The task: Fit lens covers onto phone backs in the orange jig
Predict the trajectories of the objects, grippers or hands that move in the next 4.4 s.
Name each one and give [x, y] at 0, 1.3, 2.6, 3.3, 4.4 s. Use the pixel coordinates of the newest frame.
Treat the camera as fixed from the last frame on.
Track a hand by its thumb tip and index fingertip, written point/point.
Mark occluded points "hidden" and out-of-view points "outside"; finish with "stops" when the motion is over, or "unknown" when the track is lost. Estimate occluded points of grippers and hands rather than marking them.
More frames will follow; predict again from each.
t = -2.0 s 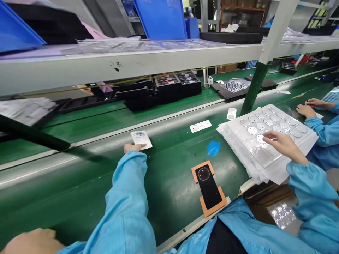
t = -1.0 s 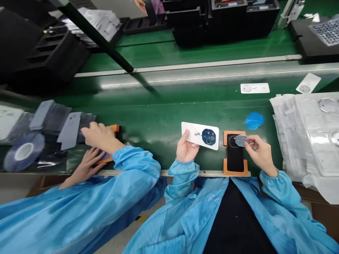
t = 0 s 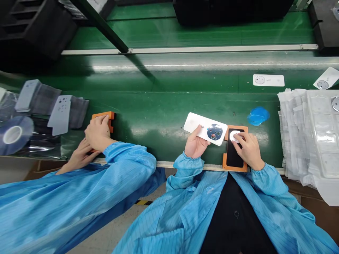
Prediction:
white phone back panel: [206, 128] [222, 133] [213, 122] [238, 147] [236, 148]
left hand: [200, 126]/[205, 120] [222, 134]/[225, 131] [214, 125]/[216, 119] [229, 145]/[235, 140] [227, 161]/[236, 147]
right hand: [235, 141]/[234, 137] [232, 136]/[230, 136] [270, 115]/[271, 123] [250, 146]/[239, 141] [245, 158]/[238, 145]

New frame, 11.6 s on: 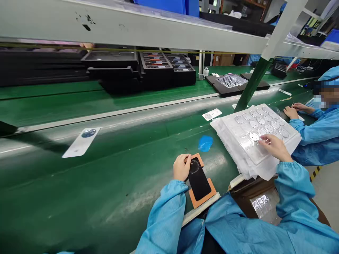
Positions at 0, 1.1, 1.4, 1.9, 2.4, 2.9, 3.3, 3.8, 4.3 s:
round lens cover: [263, 140] [193, 166] stops
wad of blue films: [206, 143] [206, 143] [206, 143] [206, 143] [206, 143] [204, 144] [209, 155] [215, 170] [228, 192]
left hand: [190, 155]/[192, 157] [191, 155]/[193, 156] [193, 156]/[194, 156] [193, 157]/[192, 158] [193, 158]/[192, 158] [194, 156]/[193, 157] [231, 207]/[233, 205] [222, 191]/[232, 188] [227, 187]/[233, 185]
right hand: [259, 141]/[260, 139] [197, 172]/[192, 171] [195, 163]/[192, 164] [186, 151]/[192, 156] [188, 150]/[192, 155] [199, 147]/[199, 138] [209, 153]/[205, 149] [214, 173]/[210, 163] [233, 191]/[226, 188]

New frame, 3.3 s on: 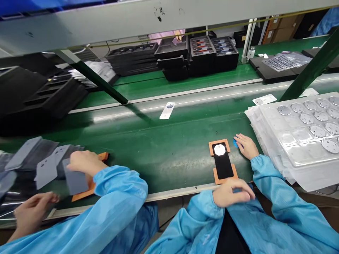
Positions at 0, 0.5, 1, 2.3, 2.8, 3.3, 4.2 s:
white phone back panel: [167, 110] [167, 110] [167, 110] [167, 110] [167, 110] [167, 110] [189, 101]
wad of blue films: [237, 143] [241, 158] [249, 183] [277, 201] [336, 216] hidden hidden
left hand: [250, 195]/[252, 196] [243, 179]/[255, 182] [250, 179]/[257, 180] [265, 204]/[267, 211] [266, 213]/[268, 217] [192, 123]/[191, 120] [191, 95]/[188, 95]
right hand: [237, 142]/[234, 137] [239, 161]/[236, 151] [255, 185]/[249, 179] [269, 202]/[268, 202] unknown

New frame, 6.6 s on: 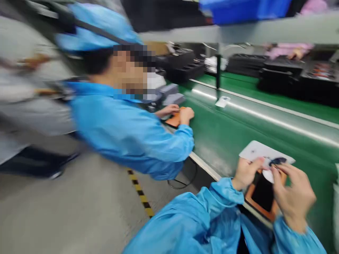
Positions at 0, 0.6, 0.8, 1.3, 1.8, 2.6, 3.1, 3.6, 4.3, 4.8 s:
white phone back panel: [266, 155] [275, 166] [278, 168] [262, 151] [279, 185] [274, 185] [272, 184] [274, 184] [311, 194] [317, 194]
round blue protective film: [278, 162] [290, 177] [293, 181] [300, 190] [304, 187] stops
left hand: [268, 160]/[267, 154] [268, 169]/[270, 170] [271, 175]/[270, 172] [255, 149]/[253, 147] [267, 185]/[274, 183] [263, 179]/[264, 177] [257, 185]/[265, 182] [256, 186]/[270, 182] [297, 193]/[294, 191] [286, 182]/[277, 183]
right hand: [271, 169]/[272, 165] [283, 173]/[277, 170] [284, 172]/[278, 169] [312, 202]/[312, 207] [292, 205]/[279, 186] [282, 190]/[275, 178] [277, 199]/[274, 179] [284, 205]/[272, 183] [312, 199]/[301, 178] [299, 192]/[300, 176]

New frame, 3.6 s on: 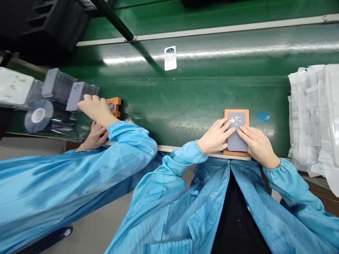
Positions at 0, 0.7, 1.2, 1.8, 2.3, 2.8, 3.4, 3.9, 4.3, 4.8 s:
white phone back panel: [237, 132] [264, 128] [269, 126] [276, 60] stops
white phone back panel: [170, 58] [170, 58] [170, 58] [170, 58] [186, 58] [191, 85] [197, 119] [194, 120] [203, 121] [226, 122]
round lens cover: hidden hidden hidden hidden hidden outside outside [237, 121] [236, 120] hidden
left hand: [226, 140]/[235, 129] [250, 140]/[248, 138] [242, 131]/[236, 134] [218, 104]/[216, 103] [191, 55]/[183, 50] unknown
right hand: [250, 141]/[237, 130] [267, 128]/[256, 114] [257, 129]/[254, 114] [254, 69]/[247, 74] [288, 152]/[284, 147] outside outside [241, 129]/[233, 124] [237, 130]/[232, 127] [234, 121]/[232, 121]

